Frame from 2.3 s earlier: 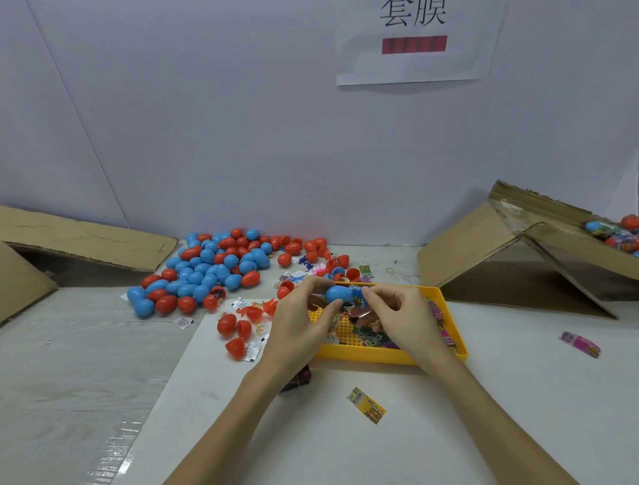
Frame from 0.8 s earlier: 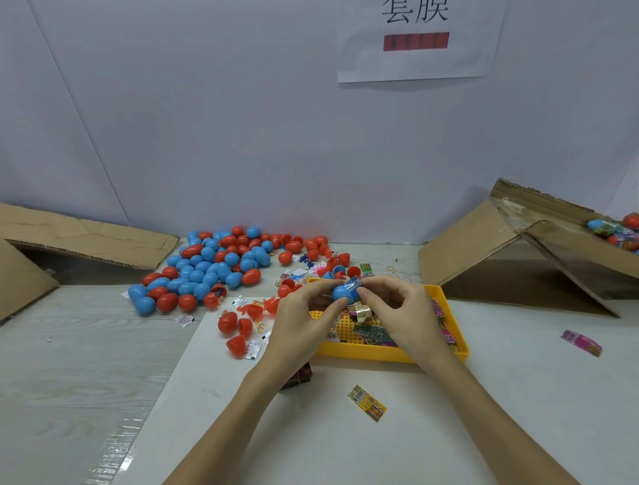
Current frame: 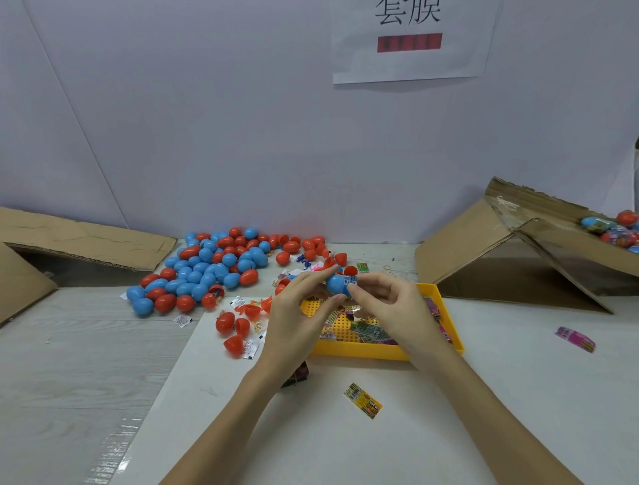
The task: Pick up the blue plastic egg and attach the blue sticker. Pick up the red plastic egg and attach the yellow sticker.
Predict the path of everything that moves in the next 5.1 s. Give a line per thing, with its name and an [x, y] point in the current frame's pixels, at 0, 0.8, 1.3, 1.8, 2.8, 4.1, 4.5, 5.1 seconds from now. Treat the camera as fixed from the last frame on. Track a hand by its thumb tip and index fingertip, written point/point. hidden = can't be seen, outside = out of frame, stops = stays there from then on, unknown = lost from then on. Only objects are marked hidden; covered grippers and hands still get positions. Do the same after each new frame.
red plastic egg: [249, 277] [249, 277] [249, 277] [249, 277] [249, 277] [249, 277] [249, 277] [291, 286]
left hand: [342, 297]/[336, 264] [332, 283]/[344, 258] [332, 286]/[344, 272] [338, 286]/[342, 272] [343, 301]/[346, 275] [342, 314]/[340, 295] [338, 303]/[329, 277] [266, 273]/[267, 277]
right hand: [349, 288]/[350, 275] [344, 281]/[332, 282] [346, 281]/[333, 286] [362, 269]/[351, 275] [353, 291]/[350, 287] [413, 259]/[392, 266] [389, 271]/[370, 285] [385, 272]/[367, 287]

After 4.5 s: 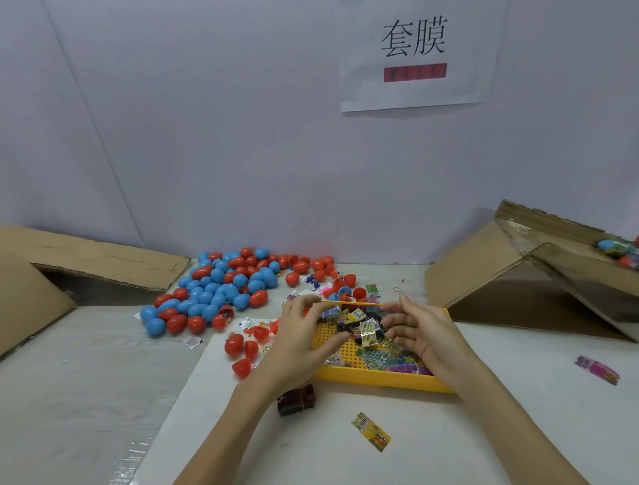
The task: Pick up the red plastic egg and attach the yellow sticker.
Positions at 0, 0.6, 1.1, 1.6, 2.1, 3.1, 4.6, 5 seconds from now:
red plastic egg: [259, 299] [300, 310] [343, 322] [355, 320] [357, 323] [355, 322] [337, 323] [341, 319]
left hand: [346, 328]/[338, 301] [275, 295]/[277, 299] [353, 326]/[346, 308] [360, 335]/[359, 300] [357, 327]/[358, 298] [363, 323]/[363, 307] [348, 321]/[347, 305] [352, 323]/[361, 307]
right hand: [398, 295]/[379, 310] [393, 296]/[376, 312] [376, 308]/[366, 314] [357, 327]/[358, 328] [363, 321]/[362, 312] [368, 314]/[366, 319] [374, 322]/[378, 306] [374, 315]/[370, 321]

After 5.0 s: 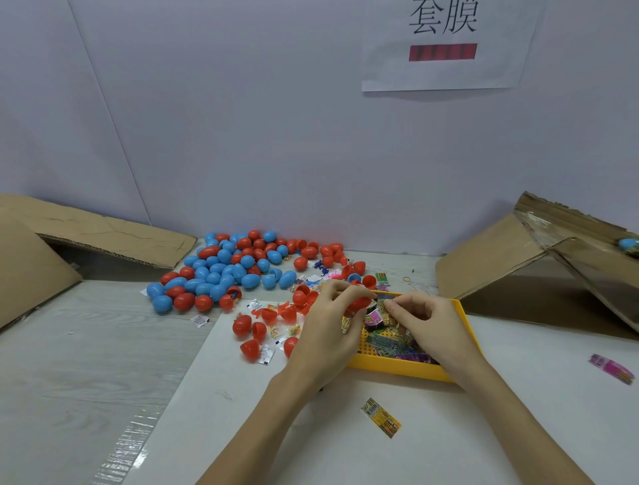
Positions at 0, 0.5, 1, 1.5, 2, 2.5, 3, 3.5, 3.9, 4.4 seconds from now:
red plastic egg: [357, 303] [350, 312] [352, 318] [354, 320] [357, 302] [375, 310] [369, 308] stops
yellow sticker sleeve: [389, 308] [379, 308] [378, 308] [363, 308] [385, 302] [391, 302] [388, 304] [379, 296] [373, 299] [375, 303]
left hand: [365, 308]/[375, 293] [369, 308]/[370, 303] [378, 313]/[371, 313] [359, 322]/[362, 314] [363, 308]/[371, 284] [376, 311]/[375, 294] [368, 306]/[367, 291] [365, 302]/[367, 289] [364, 300]/[368, 289] [364, 296]/[362, 289]
right hand: [387, 302]/[382, 308] [389, 293]/[374, 320] [379, 310]/[378, 307] [369, 321]/[364, 303] [383, 302]/[384, 310] [389, 297]/[387, 310] [396, 292]/[385, 308] [380, 306]/[378, 293] [379, 307]/[374, 291] [385, 303]/[373, 299]

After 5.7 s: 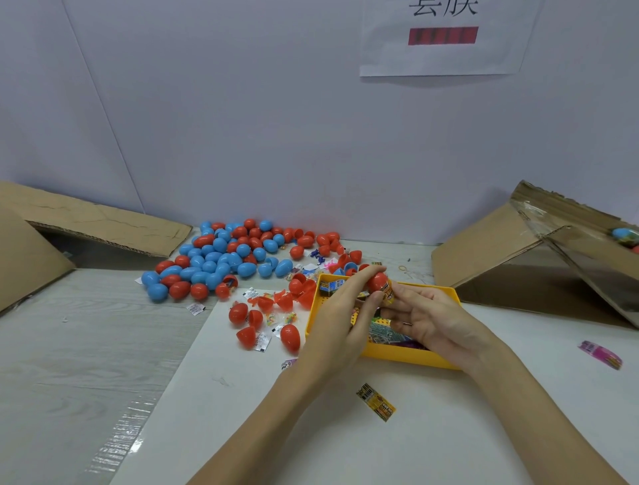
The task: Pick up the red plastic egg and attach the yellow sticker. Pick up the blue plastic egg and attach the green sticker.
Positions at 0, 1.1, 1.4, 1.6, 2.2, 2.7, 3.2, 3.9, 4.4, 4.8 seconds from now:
red plastic egg: [378, 284] [377, 290] [378, 293] [393, 283] [631, 242] stops
blue plastic egg: [247, 270] [247, 270] [247, 270] [247, 270] [247, 270] hidden hidden [370, 300] [365, 301] [350, 301]
left hand: [378, 292]/[380, 263] [365, 284]/[372, 264] [369, 285]/[375, 264] [371, 291]/[368, 263] [362, 304]/[358, 288] [274, 259]/[264, 251] [276, 277]/[274, 260] [358, 298]/[364, 279] [365, 310]/[363, 287] [350, 309]/[351, 284]
right hand: [392, 282]/[371, 290] [383, 279]/[366, 286] [384, 276]/[365, 288] [401, 275]/[383, 285] [420, 276]/[401, 279] [399, 279]/[381, 291] [396, 280]/[377, 294] [380, 294]/[373, 294] [377, 297]/[370, 290] [370, 330]/[373, 315]

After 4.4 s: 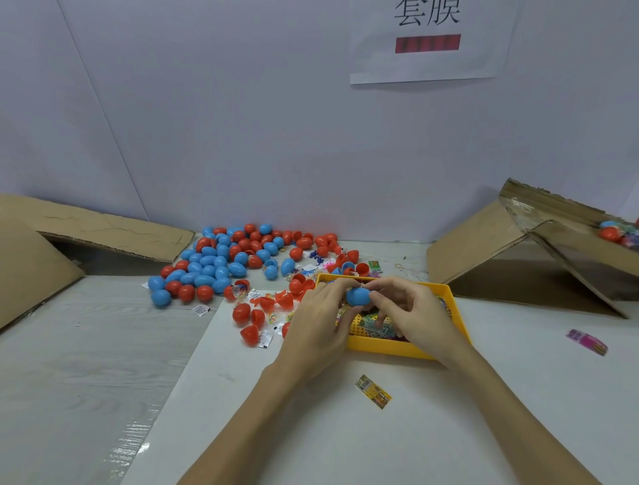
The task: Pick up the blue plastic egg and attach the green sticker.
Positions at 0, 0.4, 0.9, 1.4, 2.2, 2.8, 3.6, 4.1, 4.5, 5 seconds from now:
blue plastic egg: [359, 297] [346, 297] [348, 293] [351, 292] [356, 298] [358, 299] [359, 287] stops
green sticker sleeve: hidden [371, 323] [373, 300] [378, 297] [375, 297] [369, 295] [373, 290] [366, 293] [364, 292] [361, 289]
left hand: [361, 306]/[359, 285] [347, 306]/[348, 282] [352, 298]/[346, 279] [355, 298]/[351, 279] [361, 302]/[355, 284] [364, 306]/[356, 287] [361, 296]/[357, 268] [359, 289]/[356, 258] [352, 282]/[361, 265] [354, 286]/[353, 273]
right hand: [372, 293]/[366, 287] [367, 326]/[370, 311] [376, 295]/[370, 303] [377, 291]/[377, 300] [380, 285]/[372, 299] [373, 297]/[371, 285] [377, 284]/[369, 276] [367, 281]/[355, 286] [365, 282]/[354, 289] [367, 294]/[359, 271]

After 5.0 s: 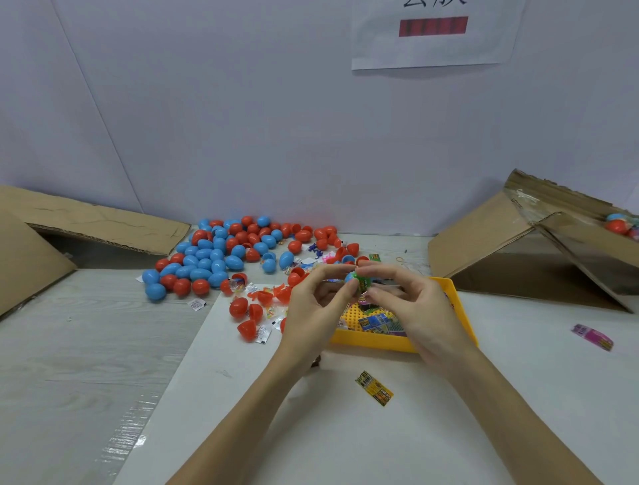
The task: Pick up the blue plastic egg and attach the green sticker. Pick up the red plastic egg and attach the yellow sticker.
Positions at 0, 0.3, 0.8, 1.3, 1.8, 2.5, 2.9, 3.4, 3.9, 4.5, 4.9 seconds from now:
blue plastic egg: [357, 281] [364, 279] [363, 290] [368, 286] [371, 286] [541, 185] hidden hidden hidden hidden hidden
green sticker sleeve: [362, 283] [363, 279] [369, 291] [372, 287] [374, 287] [544, 184] hidden hidden hidden hidden hidden
left hand: [355, 279]/[354, 266] [356, 283]/[357, 262] [359, 301]/[366, 277] [361, 302]/[363, 276] [360, 304]/[365, 273] [353, 298]/[348, 273] [353, 302]/[345, 275] [230, 277]/[229, 277] [253, 274]/[246, 263] [267, 279]/[259, 266] [263, 278]/[247, 275]
right hand: [368, 288]/[360, 264] [370, 280]/[365, 269] [353, 293]/[353, 279] [360, 288]/[359, 278] [360, 286]/[360, 279] [515, 194]/[488, 200] [396, 269]/[378, 280] [395, 274]/[380, 284] stops

